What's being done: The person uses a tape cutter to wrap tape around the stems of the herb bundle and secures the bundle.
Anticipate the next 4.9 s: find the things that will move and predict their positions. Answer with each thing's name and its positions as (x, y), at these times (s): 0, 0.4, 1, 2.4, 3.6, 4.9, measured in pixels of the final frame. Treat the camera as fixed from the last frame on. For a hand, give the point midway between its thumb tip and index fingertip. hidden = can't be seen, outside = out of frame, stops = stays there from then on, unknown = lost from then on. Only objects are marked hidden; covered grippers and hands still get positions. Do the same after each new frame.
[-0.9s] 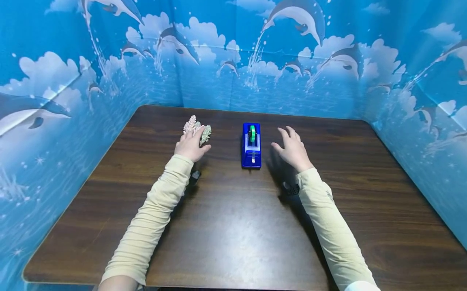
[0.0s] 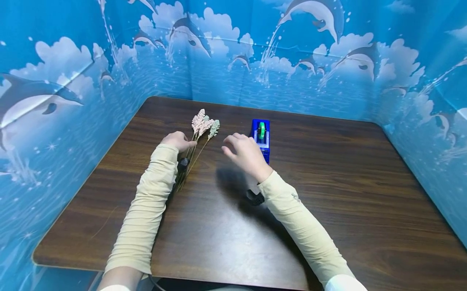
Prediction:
pink and green herb bundle: (200, 133) (200, 135) (197, 138) (196, 137) (208, 123) (184, 111)
left hand: (185, 143) (185, 152) (187, 159) (183, 154) (197, 151) (216, 139)
right hand: (218, 146) (202, 155) (191, 152) (195, 147) (193, 139) (209, 139)

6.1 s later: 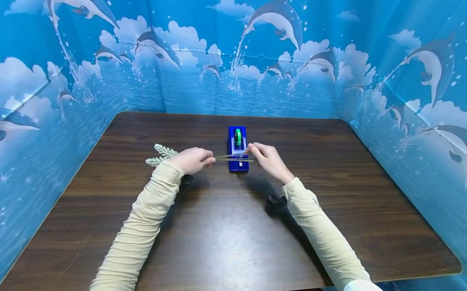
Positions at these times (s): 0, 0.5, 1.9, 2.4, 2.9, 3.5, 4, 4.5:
pink and green herb bundle: (169, 157) (174, 161) (172, 164) (177, 167) (178, 171) (177, 172) (181, 172) (186, 170)
left hand: (206, 163) (213, 163) (218, 163) (225, 163) (228, 166) (224, 172) (223, 171) (228, 171)
right hand: (242, 150) (248, 142) (239, 164) (247, 146) (242, 148) (243, 169) (238, 165) (238, 161)

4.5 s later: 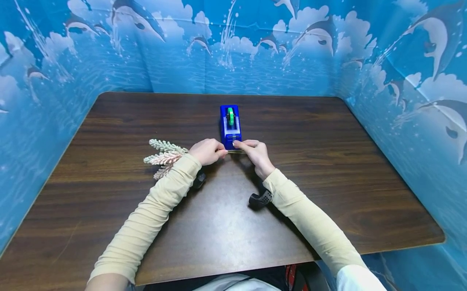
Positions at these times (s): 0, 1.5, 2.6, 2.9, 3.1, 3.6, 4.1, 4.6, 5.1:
pink and green herb bundle: (175, 155) (186, 147) (180, 142) (172, 148) (171, 151) (174, 149) (176, 148) (175, 148) (173, 145)
blue tape dispenser: (231, 127) (232, 118) (232, 114) stops
left hand: (220, 155) (230, 136) (224, 142) (220, 146) (221, 148) (223, 146) stops
right hand: (230, 144) (235, 133) (234, 145) (234, 146) (233, 146) (234, 147) (237, 143) (240, 142) (237, 139)

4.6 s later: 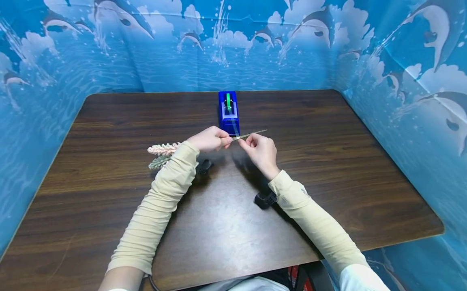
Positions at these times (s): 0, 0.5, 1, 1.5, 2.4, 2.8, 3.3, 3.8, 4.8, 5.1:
pink and green herb bundle: (170, 152) (167, 149) (168, 142) (170, 142) (170, 144) (168, 149) (167, 146) (172, 141) (175, 143) (173, 148)
right hand: (238, 143) (234, 139) (233, 144) (229, 149) (232, 144) (228, 143) (226, 142) (228, 141) (232, 140) (233, 140)

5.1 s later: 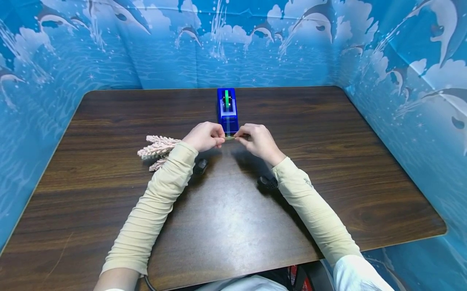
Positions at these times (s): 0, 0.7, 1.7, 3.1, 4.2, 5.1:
pink and green herb bundle: (170, 146) (166, 145) (169, 134) (174, 133) (180, 140) (180, 135)
left hand: (217, 141) (213, 142) (208, 139) (213, 134) (227, 134) (227, 133)

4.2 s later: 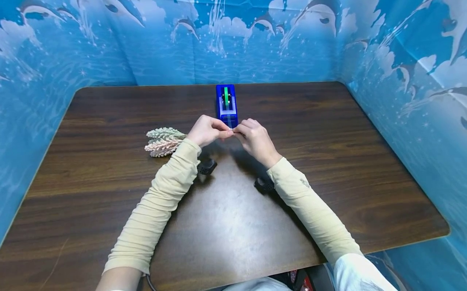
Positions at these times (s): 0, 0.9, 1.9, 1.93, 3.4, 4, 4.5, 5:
pink and green herb bundle: (177, 141) (177, 135) (173, 134) (174, 137) (168, 133) (170, 135) (171, 141) (171, 138)
left hand: (226, 133) (226, 133) (222, 130) (221, 131) (209, 132) stops
right hand: (228, 133) (232, 132) (233, 132) (233, 131) (237, 132) stops

